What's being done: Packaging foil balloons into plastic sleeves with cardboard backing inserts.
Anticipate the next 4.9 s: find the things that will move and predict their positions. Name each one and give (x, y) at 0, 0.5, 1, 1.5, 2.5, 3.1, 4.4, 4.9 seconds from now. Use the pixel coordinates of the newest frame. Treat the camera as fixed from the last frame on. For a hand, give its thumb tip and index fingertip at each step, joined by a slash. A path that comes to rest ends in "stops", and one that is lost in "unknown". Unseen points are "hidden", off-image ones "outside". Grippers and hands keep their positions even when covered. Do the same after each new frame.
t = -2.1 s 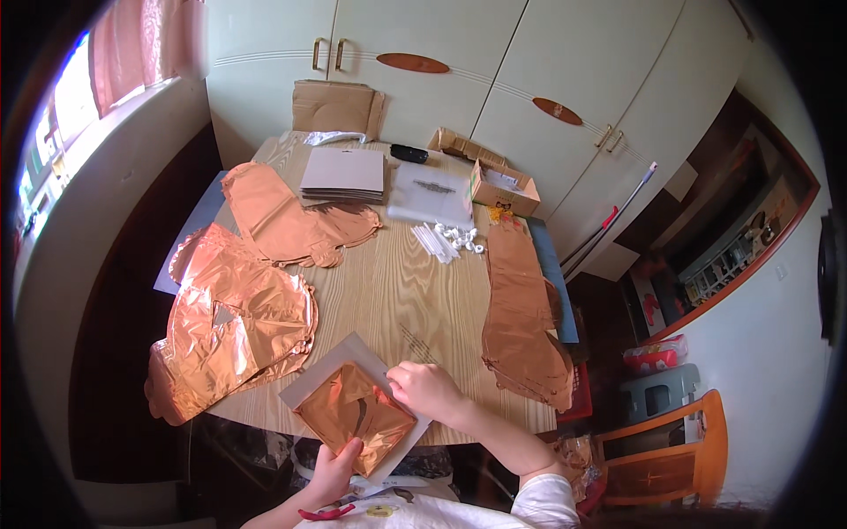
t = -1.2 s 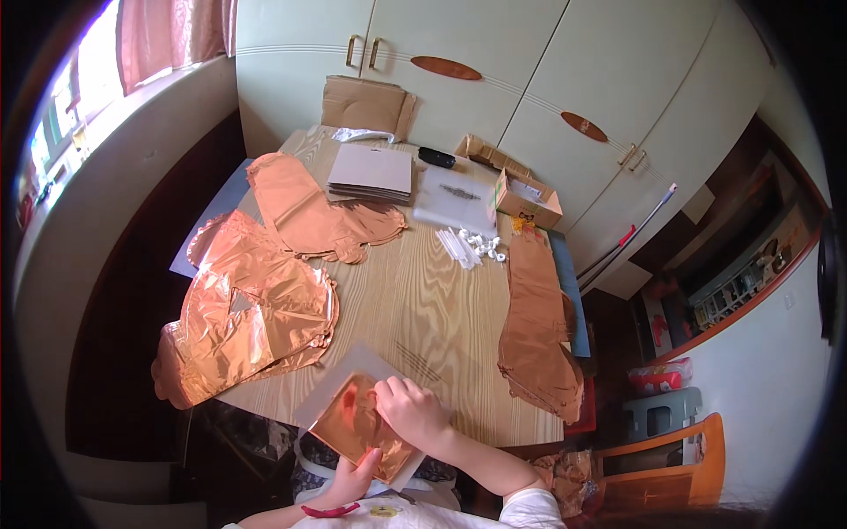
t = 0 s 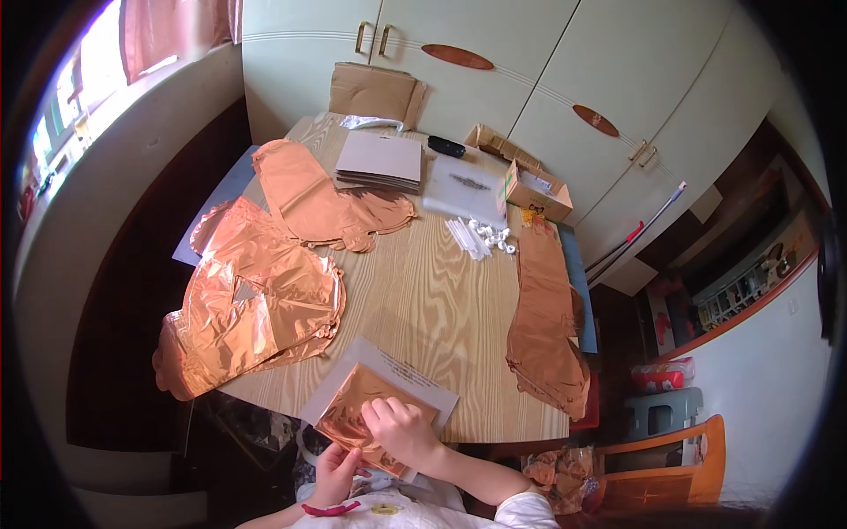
folded copper foil balloon: (376, 417) (385, 406) (387, 402) (388, 401) (391, 393) (374, 406) stops
grey cardboard backing card: (380, 407) (387, 400) (389, 395) (391, 394) (394, 386) (376, 398) stops
left hand: (356, 449)/(360, 442) (360, 443)/(363, 442) (360, 442)/(365, 443) (352, 444)/(366, 442) (356, 442)/(372, 438) (333, 441)/(343, 438) (336, 436)/(341, 437) (339, 434)/(340, 440)
right hand: (377, 418)/(377, 416) (377, 423)/(375, 417) (376, 425)/(376, 421) (372, 443)/(367, 420) (374, 435)/(369, 412) (431, 364)/(436, 346) (421, 365)/(420, 372) (423, 364)/(419, 373)

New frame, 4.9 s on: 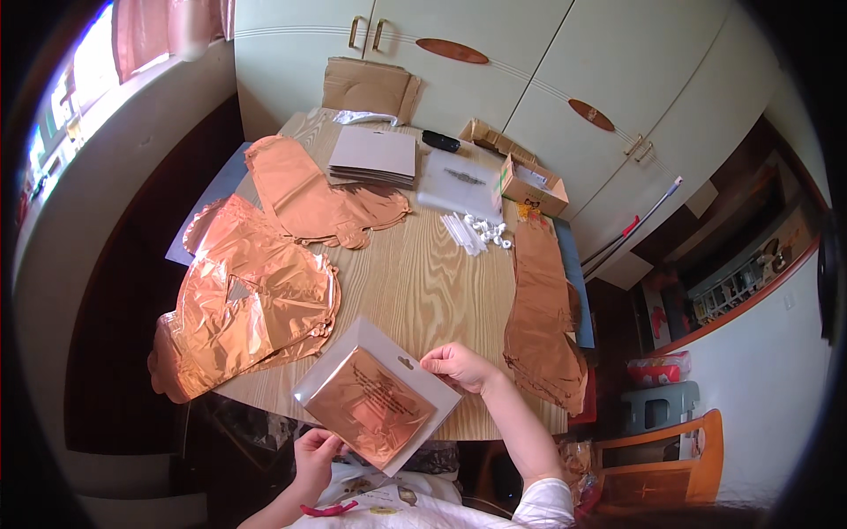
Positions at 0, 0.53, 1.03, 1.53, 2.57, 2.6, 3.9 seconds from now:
folded copper foil balloon: (371, 406) (389, 386) (405, 369) (402, 367) (407, 350) (406, 349) (407, 358)
grey cardboard backing card: (376, 397) (391, 378) (405, 361) (401, 358) (404, 340) (405, 340) (406, 334)
clear plastic sleeve with printed warning: (375, 401) (388, 382) (405, 363) (401, 361) (404, 344) (405, 343) (406, 338)
left hand: (336, 434)/(338, 439) (363, 443)/(370, 435) (364, 409)/(373, 391) (360, 404)/(368, 384) (397, 417)/(403, 391) (401, 418)/(404, 388) (413, 438)/(412, 394)
right hand: (419, 362)/(416, 371) (421, 334)/(423, 331) (415, 409)/(414, 370) (419, 413)/(419, 390) (420, 394)/(417, 386) (421, 393)/(418, 385) (440, 322)/(438, 300)

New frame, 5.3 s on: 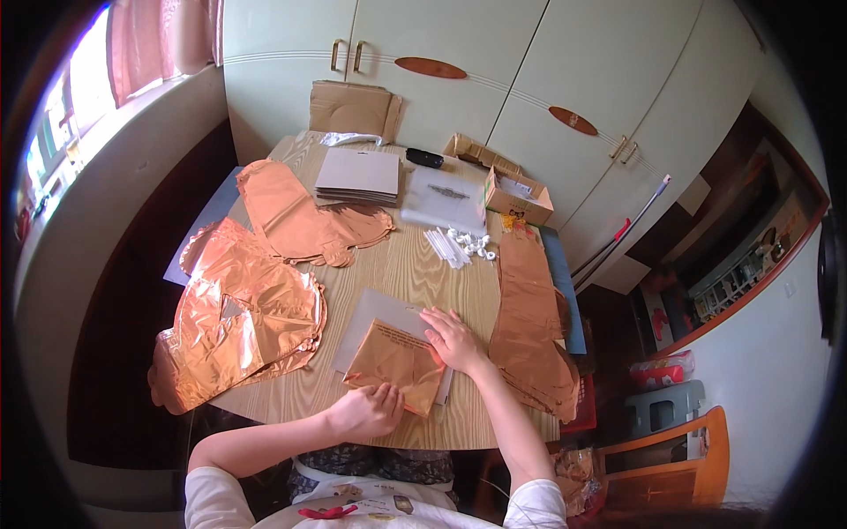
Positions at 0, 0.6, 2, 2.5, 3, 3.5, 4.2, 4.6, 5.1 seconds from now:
folded copper foil balloon: (394, 366) (398, 395) (402, 392) (401, 391) (403, 392) (400, 394) stops
left hand: (385, 411)/(395, 392) (372, 424)/(377, 406) (352, 407)/(354, 396) (351, 411)/(351, 399) (366, 414)/(369, 389) (358, 386)/(365, 370) (358, 418)/(367, 356) (353, 425)/(363, 359) (346, 424)/(364, 353)
right hand: (425, 333)/(423, 314) (397, 384)/(393, 352) (371, 392)/(371, 355) (368, 394)/(369, 354) (369, 408)/(369, 354) (364, 420)/(373, 350) (365, 426)/(375, 347) (366, 428)/(374, 354) (398, 435)/(409, 365)

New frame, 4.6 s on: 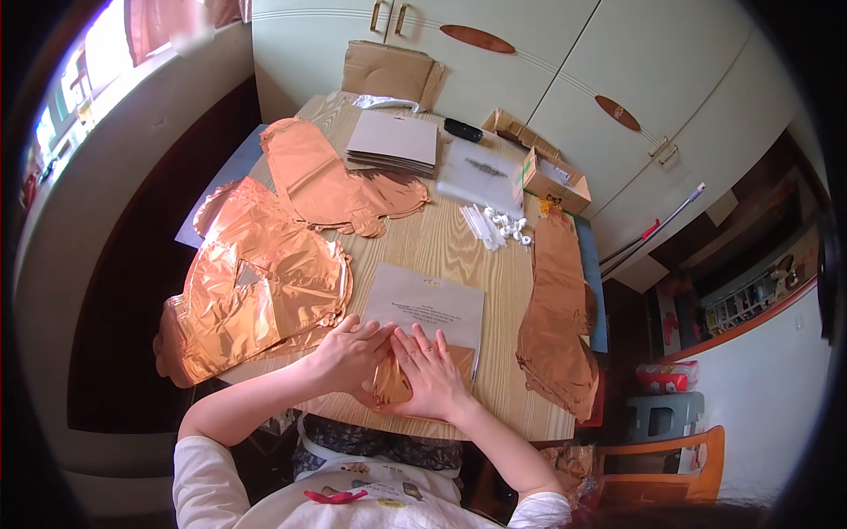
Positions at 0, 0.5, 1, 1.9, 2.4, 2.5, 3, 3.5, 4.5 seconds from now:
folded copper foil balloon: (422, 377) (416, 375) (419, 378) (417, 379) (414, 375) (415, 374) (409, 346) (417, 333) (422, 313)
left hand: (369, 407)/(387, 338) (362, 405)/(388, 332) (360, 405)/(388, 333) (392, 424)/(406, 392) (387, 412)/(403, 393) (385, 411)/(401, 392) (381, 391)/(391, 373) (383, 365)/(393, 347) (384, 335)/(391, 326)
right hand: (382, 411)/(399, 334) (414, 420)/(434, 349) (451, 430)/(454, 351) (441, 423)/(447, 350) (428, 366)/(426, 353) (427, 368)/(426, 357) (427, 368)/(426, 360) (433, 366)/(431, 362) (486, 239)/(492, 238)

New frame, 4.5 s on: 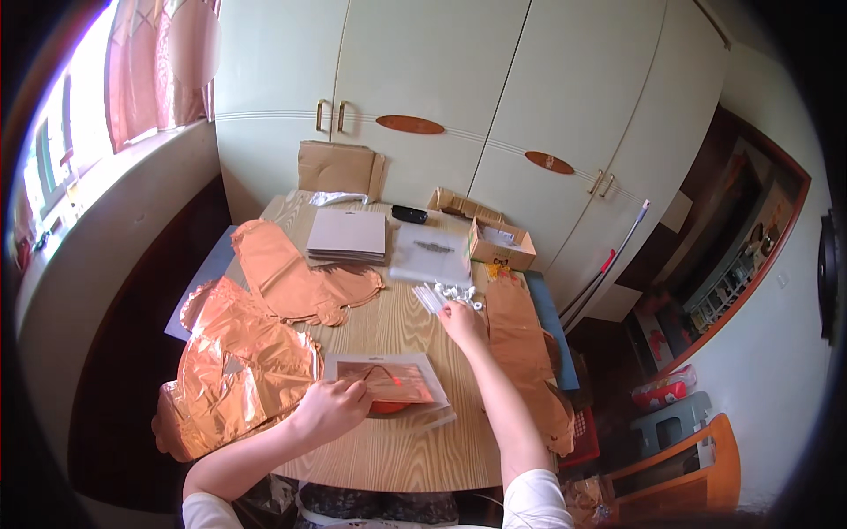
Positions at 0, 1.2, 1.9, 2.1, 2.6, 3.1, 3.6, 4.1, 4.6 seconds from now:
folded copper foil balloon: (384, 384) (379, 385) (381, 401) (381, 404) stops
grey cardboard backing card: (385, 380) (379, 382) (380, 403) stops
clear plastic sleeve with printed warning: (386, 385) (378, 385) (383, 403) stops
white plastic straw: hidden hidden hidden hidden hidden hidden hidden (459, 439) (442, 458)
left hand: (355, 406)/(359, 398) (357, 404)/(356, 396) (357, 433)/(363, 417) (357, 438)/(363, 423) (359, 451)/(364, 437) (394, 434)/(400, 395) (396, 454)/(405, 404) (389, 456)/(403, 404) (391, 453)/(405, 412)
right hand: (440, 311)/(446, 309) (403, 418)/(396, 412) (367, 483)/(368, 445) (361, 478)/(374, 438) (387, 512)/(381, 472) (439, 327)/(439, 324) (426, 318)/(432, 313) (458, 441)/(460, 440) (451, 474)/(456, 470)

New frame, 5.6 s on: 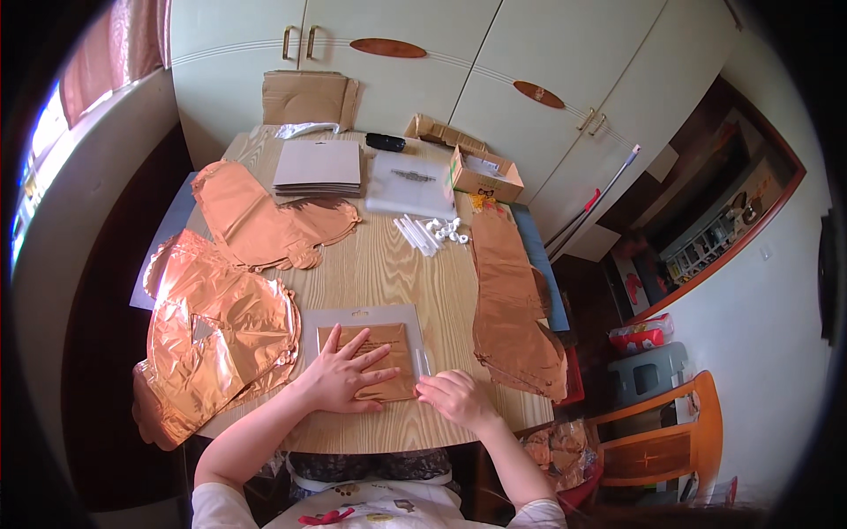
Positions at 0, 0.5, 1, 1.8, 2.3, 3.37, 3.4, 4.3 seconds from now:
clear plastic sleeve with printed warning: (364, 357) (364, 357) (364, 357) (364, 357) (367, 361) (369, 363) (370, 364) (374, 382)
left hand: (382, 409)/(398, 368) (330, 407)/(334, 382) (329, 403)/(328, 390) (308, 424)/(315, 408) (315, 438)/(323, 423) (330, 448)/(323, 427) (329, 449)/(321, 429) (324, 455)/(326, 429)
right hand: (422, 399)/(420, 389) (412, 395)/(411, 386) (413, 395)/(409, 388) (366, 432)/(359, 419) (332, 432)/(334, 427) (370, 428)/(364, 429) (389, 423)/(387, 425) (437, 451)/(440, 418)

